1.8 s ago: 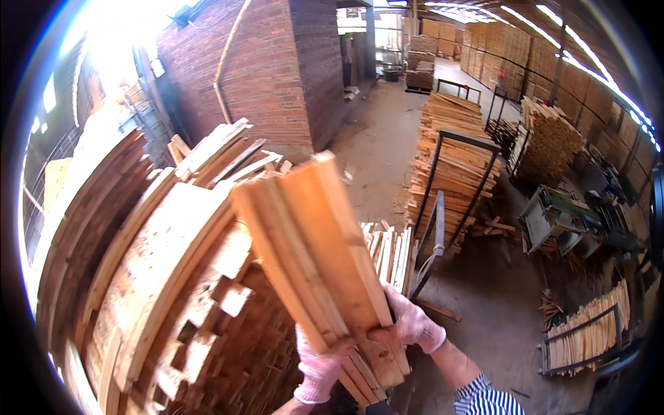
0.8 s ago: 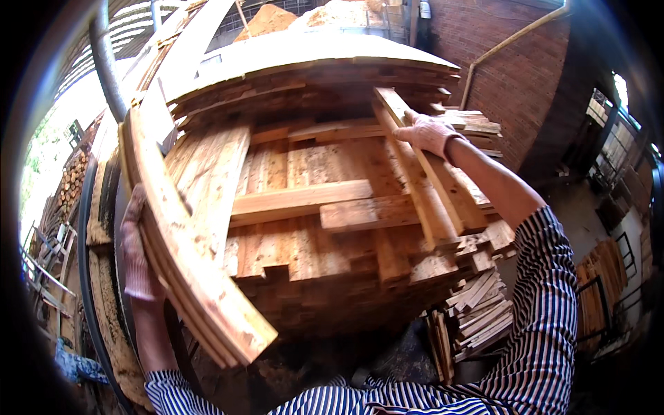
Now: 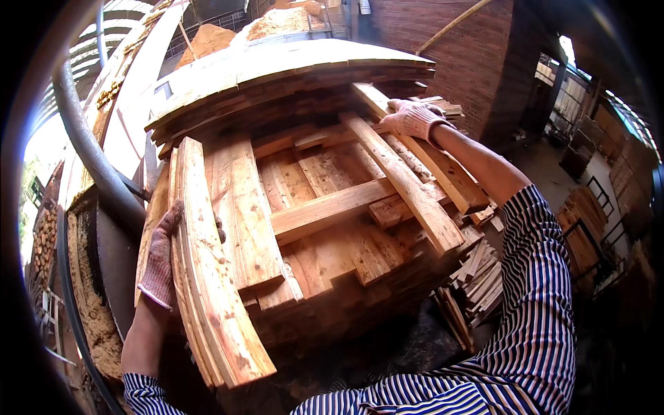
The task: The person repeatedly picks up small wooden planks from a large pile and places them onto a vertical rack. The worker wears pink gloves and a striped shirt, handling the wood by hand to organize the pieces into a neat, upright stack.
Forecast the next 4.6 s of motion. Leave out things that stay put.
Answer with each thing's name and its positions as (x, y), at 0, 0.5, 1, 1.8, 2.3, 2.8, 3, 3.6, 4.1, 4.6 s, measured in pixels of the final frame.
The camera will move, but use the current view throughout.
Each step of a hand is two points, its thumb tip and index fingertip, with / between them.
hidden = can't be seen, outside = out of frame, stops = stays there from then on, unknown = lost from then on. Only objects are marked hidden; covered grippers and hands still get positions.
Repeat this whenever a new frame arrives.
bundle of wooden planks: (211, 268) (205, 266) (209, 271) (248, 275) (292, 247) (388, 200) (369, 195) (353, 203) (338, 214) (364, 207)
wooden plank: (403, 178) (392, 191) (280, 216) (280, 216) hidden hidden hidden hidden hidden hidden
left hand: (178, 201)/(210, 211) (181, 205)/(207, 210) (176, 205)/(205, 214) (169, 177)/(195, 175) (238, 161)/(268, 176) (299, 152)/(279, 147) (290, 175)/(272, 159) (289, 176)/(267, 160) (283, 178)/(264, 163) (371, 286)/(368, 201)
right hand: (385, 126)/(392, 114) (355, 166)/(355, 143) (324, 146)/(333, 126) (190, 180)/(212, 172) (285, 166)/(289, 163) (326, 174)/(322, 137) (330, 172)/(331, 153) (315, 176)/(321, 155) (290, 161)/(292, 153) (293, 138)/(299, 128)

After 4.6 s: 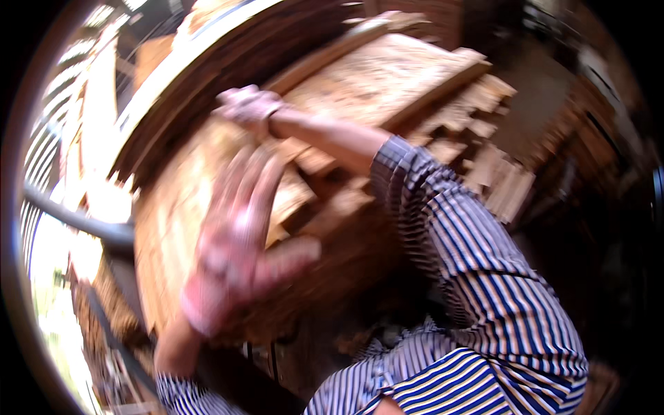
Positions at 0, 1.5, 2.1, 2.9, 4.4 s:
bundle of wooden planks: (475, 237) (475, 237) (478, 243) (468, 238) (516, 165)
left hand: (312, 248)/(276, 158) (467, 249)/(463, 255) (463, 246)/(466, 255) (462, 233)/(460, 245) (510, 190)/(501, 167)
right hand: (217, 120)/(224, 107) (488, 268)/(500, 263) (480, 267)/(483, 266) (460, 241)/(456, 256) (508, 196)/(510, 188)

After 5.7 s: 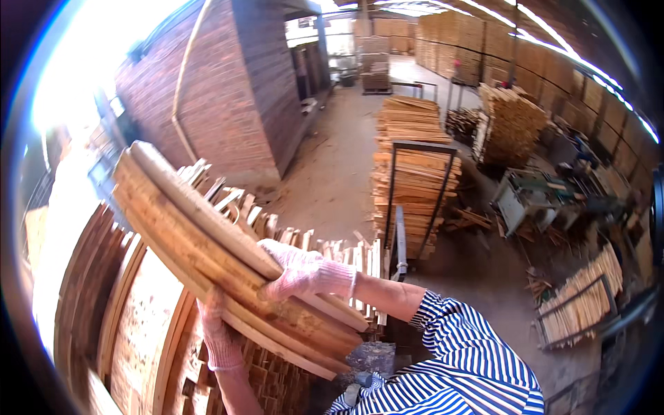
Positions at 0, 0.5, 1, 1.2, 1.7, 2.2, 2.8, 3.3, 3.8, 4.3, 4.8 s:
bundle of wooden planks: (233, 265) (172, 325) (158, 401) outside hidden hidden outside outside outside (147, 367) (140, 381)
pair of wooden planks: hidden hidden hidden (123, 348) (140, 361) (140, 409) outside hidden hidden hidden hidden
wooden plank: hidden hidden hidden hidden hidden hidden (148, 368) (93, 389) (93, 389) hidden hidden
left hand: (205, 295)/(212, 278) (139, 368)/(127, 344) outside/(120, 402) unknown
right hand: (262, 300)/(246, 256) (170, 336)/(167, 302) (131, 396)/(124, 363) (123, 374)/(127, 352) (134, 371)/(124, 348) (114, 408)/(117, 390) (125, 384)/(118, 360) unknown

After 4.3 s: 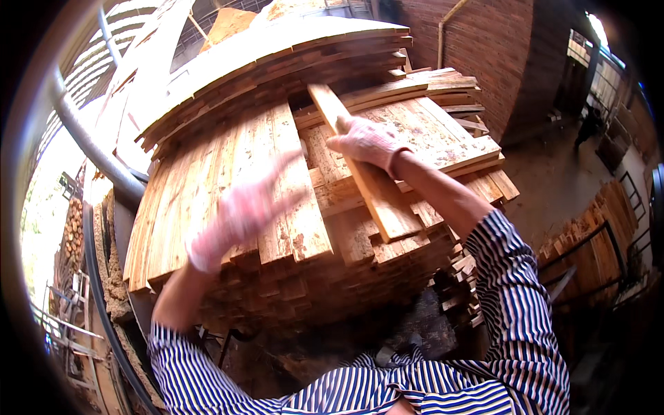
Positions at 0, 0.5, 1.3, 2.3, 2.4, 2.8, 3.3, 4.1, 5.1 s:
bundle of wooden planks: hidden hidden (506, 249) (514, 257) (513, 256) (509, 267) (518, 265) (561, 164) (311, 257)
left hand: (310, 193)/(306, 148) (326, 260)/(329, 219) (472, 284)/(462, 286) (497, 272)/(488, 279) (498, 271)/(489, 275) (487, 292)/(477, 297) (503, 274)/(498, 282) (556, 180)/(551, 177) (165, 207)/(205, 163)
right hand: (331, 144)/(343, 131) (371, 146)/(368, 131) (481, 312)/(479, 315) (494, 283)/(499, 287) (495, 278)/(498, 286) (493, 291)/(484, 292) (502, 282)/(493, 284) (572, 205)/(571, 182) (373, 137)/(377, 117)

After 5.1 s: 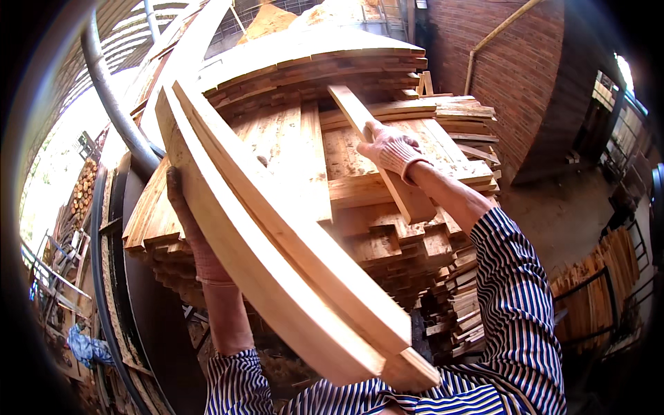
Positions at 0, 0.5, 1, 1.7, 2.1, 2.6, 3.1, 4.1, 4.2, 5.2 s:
bundle of wooden planks: (285, 244) (290, 223) (304, 221) (305, 210) (315, 200) (323, 224) (310, 186) (278, 122) stops
wooden plank: (382, 154) (302, 155) (302, 155) (302, 155) hidden hidden hidden hidden hidden hidden
wooden plank: hidden hidden (371, 167) (342, 174) (342, 174) (342, 174) (342, 174) hidden hidden hidden
wooden plank: hidden hidden hidden (373, 168) (355, 167) (334, 166) (334, 166) (334, 166) (334, 166) hidden
wooden plank: hidden hidden hidden hidden (303, 165) (416, 165) (363, 170) (363, 170) (363, 170) hidden
left hand: (170, 171)/(210, 146) (195, 148)/(226, 132) (230, 130)/(289, 140) (251, 124)/(294, 137) (273, 132)/(287, 132) (272, 141)/(296, 149) (245, 131)/(253, 137) (285, 250)/(279, 215) (331, 285)/(341, 246) (450, 299)/(447, 314)
right hand: (364, 148)/(372, 131) (266, 139)/(277, 138) (349, 140)/(357, 136) (341, 143)/(354, 131) (282, 144)/(293, 117) (391, 154)/(393, 130) (291, 139)/(302, 122) (361, 91)/(354, 80) (467, 103)/(457, 94) (467, 327)/(472, 337)

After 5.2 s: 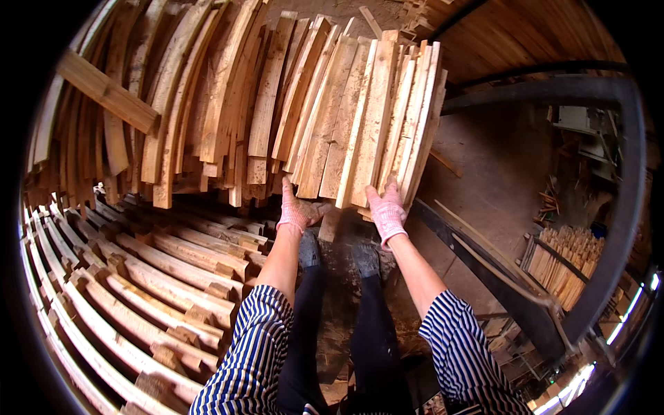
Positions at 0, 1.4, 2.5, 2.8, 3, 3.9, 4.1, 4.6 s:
bundle of wooden planks: (348, 124) (340, 125) (353, 245) (378, 236) outside hidden hidden hidden
left hand: (285, 179)/(314, 186) (323, 144)/(324, 151) (359, 243)/(333, 230) (385, 321)/(336, 252) unknown
right hand: (365, 190)/(392, 180) (343, 151)/(369, 156) (388, 246)/(371, 237) (415, 299)/(407, 253) unknown

